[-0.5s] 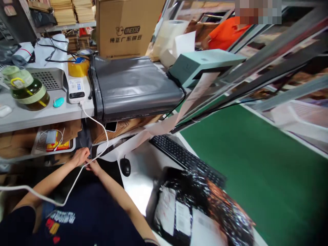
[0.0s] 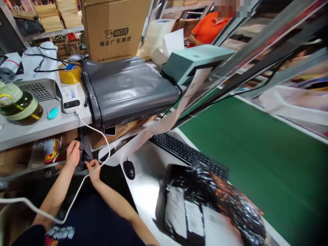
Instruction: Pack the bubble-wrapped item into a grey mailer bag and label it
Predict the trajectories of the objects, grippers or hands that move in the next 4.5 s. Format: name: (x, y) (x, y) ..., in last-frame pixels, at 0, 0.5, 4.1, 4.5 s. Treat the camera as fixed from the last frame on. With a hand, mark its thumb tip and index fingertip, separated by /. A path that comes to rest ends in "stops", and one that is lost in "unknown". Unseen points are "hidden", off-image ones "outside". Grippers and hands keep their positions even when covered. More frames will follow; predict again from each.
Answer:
black bubble-wrapped item: (210, 208) (210, 208) outside outside
grey mailer bag: (86, 148) (77, 153) outside outside
left hand: (79, 143)/(79, 145) (62, 154)/(63, 157) (157, 200)/(160, 201) (229, 230)/(225, 205)
right hand: (85, 160)/(89, 165) (87, 170)/(91, 166) outside outside

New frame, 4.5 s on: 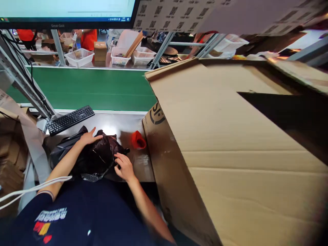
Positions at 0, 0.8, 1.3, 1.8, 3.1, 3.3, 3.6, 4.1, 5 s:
black bubble-wrapped item: (102, 154) (101, 154) (95, 156) (92, 154) (94, 150) (104, 153) (130, 169) (128, 184) (136, 192)
grey mailer bag: (66, 149) (66, 149) (66, 149) (66, 149) (39, 173) (56, 151) (74, 127) (92, 149) (93, 136)
left hand: (100, 139)/(95, 130) (91, 157)/(90, 152) (88, 160)/(80, 163) (85, 155)/(81, 160) (44, 162)/(44, 162) unknown
right hand: (118, 166)/(114, 163) (111, 155)/(109, 156) (107, 155)/(105, 150) (95, 157)/(98, 156) (96, 142)/(101, 138) (110, 141)/(117, 140) (139, 159)/(145, 158) (139, 186)/(146, 188) (144, 196)/(158, 205)

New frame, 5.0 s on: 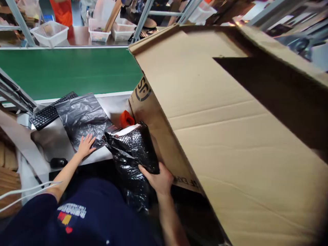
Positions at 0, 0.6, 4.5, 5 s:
black bubble-wrapped item: (133, 161) (107, 159) (97, 155) (93, 129)
grey mailer bag: (85, 122) (84, 119) (91, 129) (93, 120)
left hand: (95, 146)/(95, 136) (85, 142)/(88, 141) (67, 151)/(70, 151) (49, 119)/(50, 115)
right hand: (139, 163)/(151, 167) (121, 169)/(127, 168) (118, 139)/(116, 140) unknown

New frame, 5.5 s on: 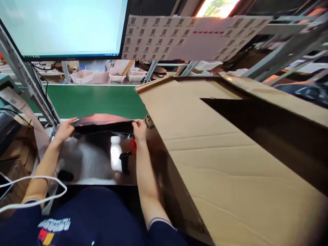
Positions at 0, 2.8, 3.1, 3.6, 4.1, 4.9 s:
grey mailer bag: (102, 124) (102, 141) (102, 144) (102, 144) (99, 151) (99, 148)
left hand: (73, 128)/(77, 120) (78, 170)/(84, 162) (74, 171)/(84, 163) (71, 169)/(83, 163) (71, 173)/(75, 172) (75, 158)/(76, 164)

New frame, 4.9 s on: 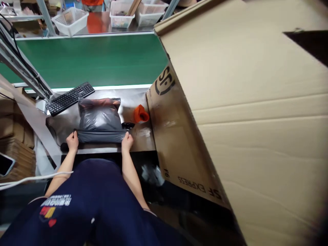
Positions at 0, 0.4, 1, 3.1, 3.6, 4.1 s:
grey mailer bag: (100, 121) (100, 121) (99, 122) (67, 113) (77, 115) (89, 118)
white shipping label: hidden hidden hidden outside outside (91, 132)
left hand: (76, 132)/(77, 138) (75, 136)/(71, 132) (88, 134)/(80, 129) unknown
right hand: (128, 133)/(124, 138) (122, 135)/(124, 132) (112, 136)/(120, 128) outside outside unknown

